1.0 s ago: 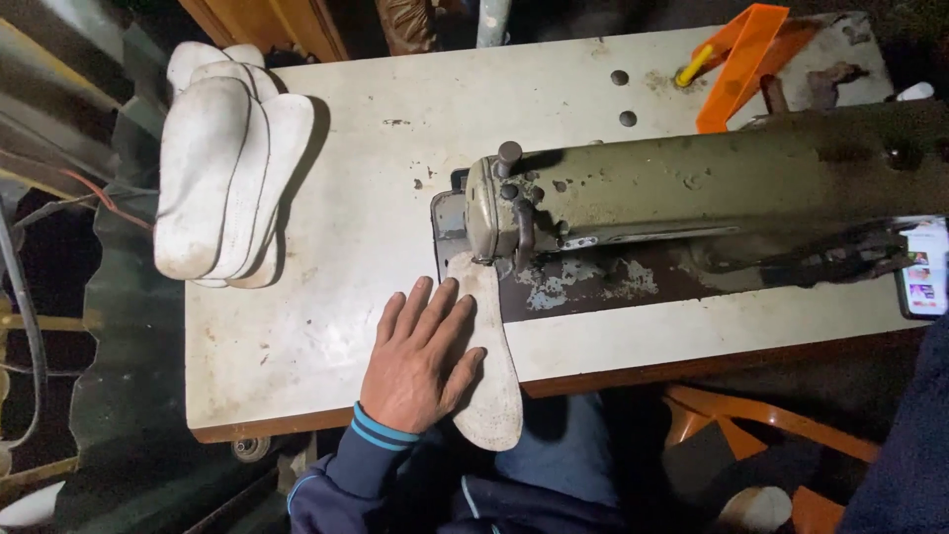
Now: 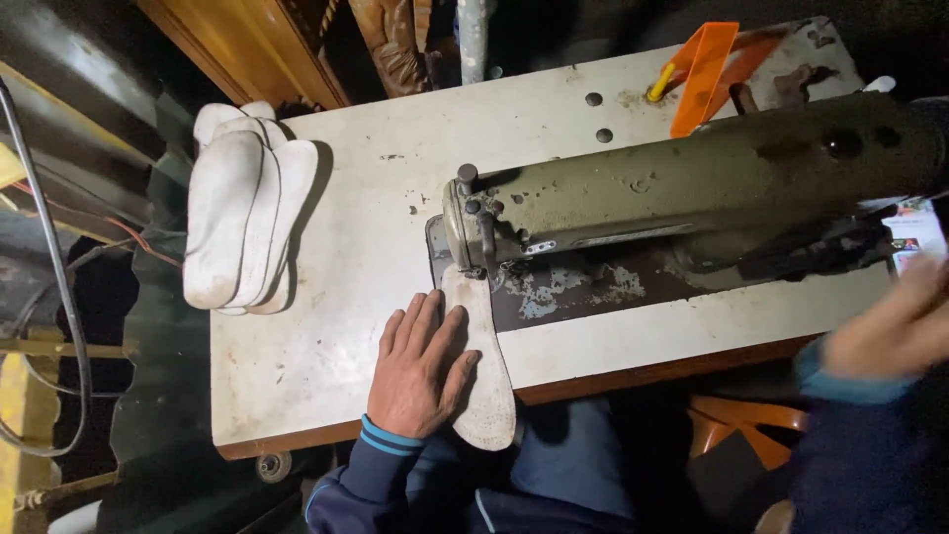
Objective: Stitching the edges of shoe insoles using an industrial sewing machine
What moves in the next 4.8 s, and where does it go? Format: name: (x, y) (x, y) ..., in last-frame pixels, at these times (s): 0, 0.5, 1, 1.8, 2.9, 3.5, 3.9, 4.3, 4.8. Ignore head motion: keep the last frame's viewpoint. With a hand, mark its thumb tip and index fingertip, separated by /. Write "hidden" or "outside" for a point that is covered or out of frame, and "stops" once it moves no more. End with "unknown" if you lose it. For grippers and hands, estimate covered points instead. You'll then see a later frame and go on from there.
white shoe insole: (476, 355) (483, 344) (479, 338) (477, 320) (477, 289) (473, 266) (469, 256) (469, 240) (468, 231)
left hand: (472, 357)/(459, 309) (486, 368)/(468, 312) (478, 359)/(465, 311) (498, 425)/(476, 336) (481, 368)/(467, 302) (465, 341)/(455, 282) (455, 324)/(448, 267) (455, 310)/(448, 249) (455, 303)/(453, 243)
right hand: (879, 280)/(912, 264) (536, 385)/(532, 347) (509, 387)/(507, 341) (504, 364)/(502, 319) (504, 348)/(506, 304) (503, 342)/(502, 300) (497, 338)/(502, 295) (499, 336)/(499, 301) (500, 334)/(499, 293)

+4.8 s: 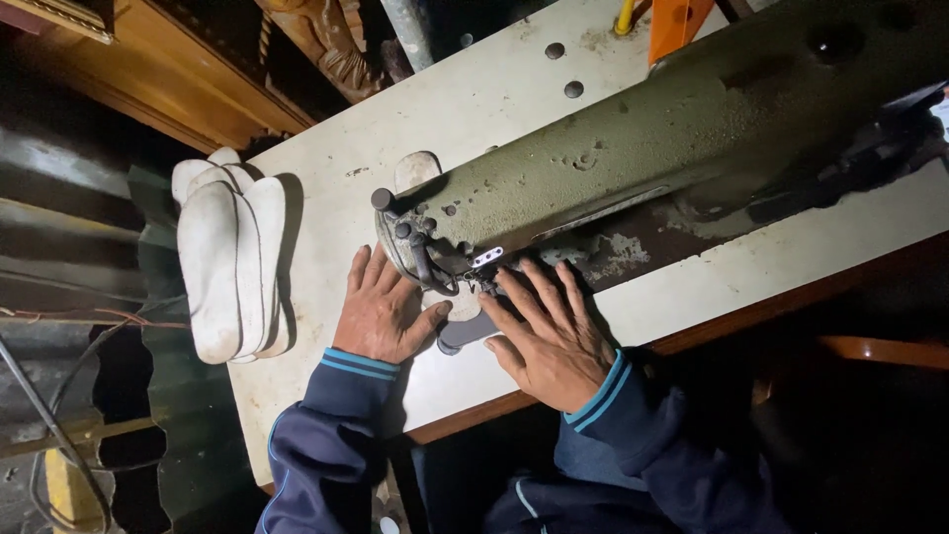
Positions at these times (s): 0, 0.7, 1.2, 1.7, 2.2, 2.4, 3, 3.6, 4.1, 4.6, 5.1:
white shoe insole: (439, 237) (426, 230) (394, 258) (399, 318) (407, 332) (413, 335) (451, 356) (458, 350) (459, 340) (460, 330) (460, 318)
left hand: (446, 311)/(431, 250) (447, 302)/(420, 244) (443, 313)/(410, 275) (454, 359)/(420, 320) (439, 370)/(405, 337) (440, 379)/(411, 345) (482, 419)/(451, 385) (493, 433)/(462, 384) (486, 436)/(460, 385) (492, 417)/(470, 376) (491, 406)/(467, 367)

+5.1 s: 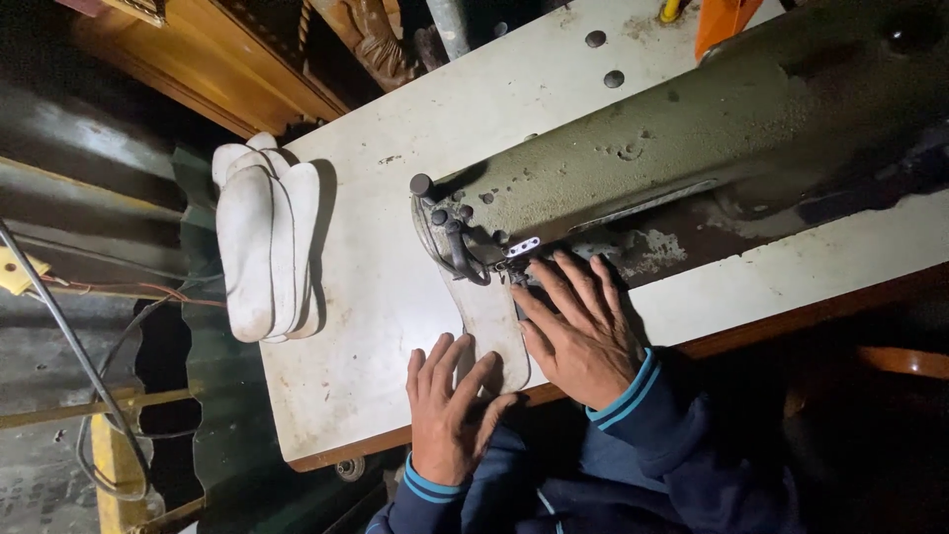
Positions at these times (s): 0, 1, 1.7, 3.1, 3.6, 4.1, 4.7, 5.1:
white shoe insole: (486, 307) (480, 288) (478, 276) (462, 252) (461, 245) (458, 238) (459, 229) (457, 224)
left hand: (514, 396)/(491, 356) (512, 375)/(488, 336) (517, 359)/(490, 320) (505, 334)/(475, 287) (498, 328)/(468, 276) (498, 321)/(468, 270) (498, 318)/(462, 250) (488, 311)/(458, 240)

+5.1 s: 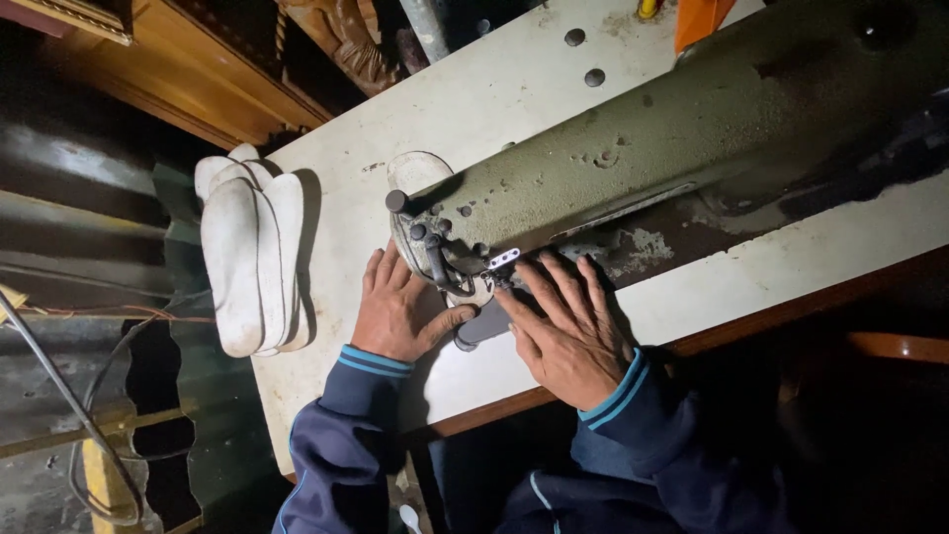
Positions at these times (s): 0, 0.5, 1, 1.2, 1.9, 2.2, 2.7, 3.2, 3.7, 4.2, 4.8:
white shoe insole: (442, 233) (428, 238) (414, 253) (410, 263) (425, 328) (426, 335) (439, 359) (481, 349) (488, 334) (490, 322) (487, 310)
left hand: (477, 319)/(444, 248) (477, 316)/(438, 256) (476, 317)/(437, 276) (478, 323)/(435, 280) (489, 358)/(442, 327) (487, 360)/(444, 333) (451, 419)/(408, 385) (511, 453)/(479, 404) (517, 426)/(495, 387) (515, 410)/(498, 377) (500, 397)/(486, 363)

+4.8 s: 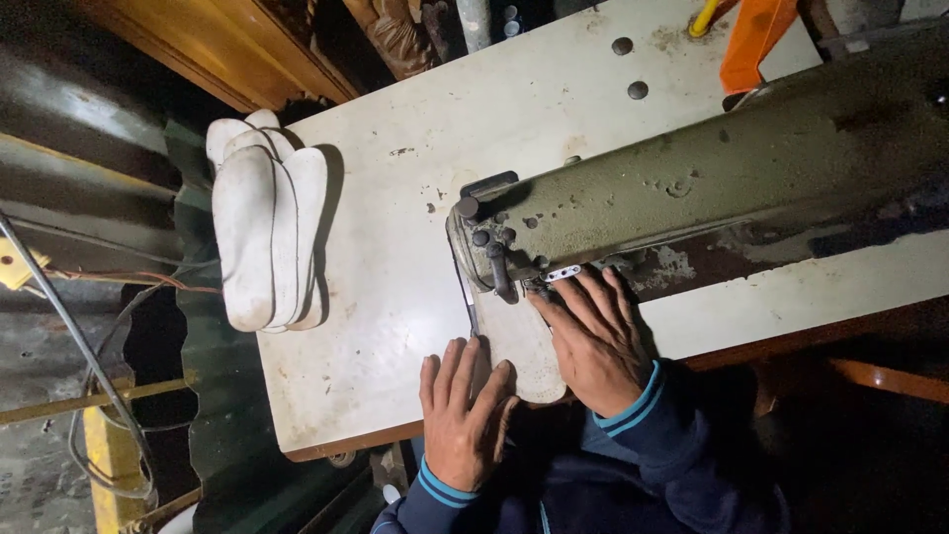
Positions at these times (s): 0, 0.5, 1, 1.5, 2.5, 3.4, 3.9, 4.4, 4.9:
white shoe insole: (513, 311) (509, 306) (507, 294) (501, 280) (494, 259) (488, 239) (483, 228) (471, 221) (445, 236)
left hand: (517, 398)/(507, 364) (556, 392)/(524, 349) (544, 380)/(516, 342) (528, 371)/(505, 331) (513, 350)/(483, 296) (499, 327)/(474, 271) unknown

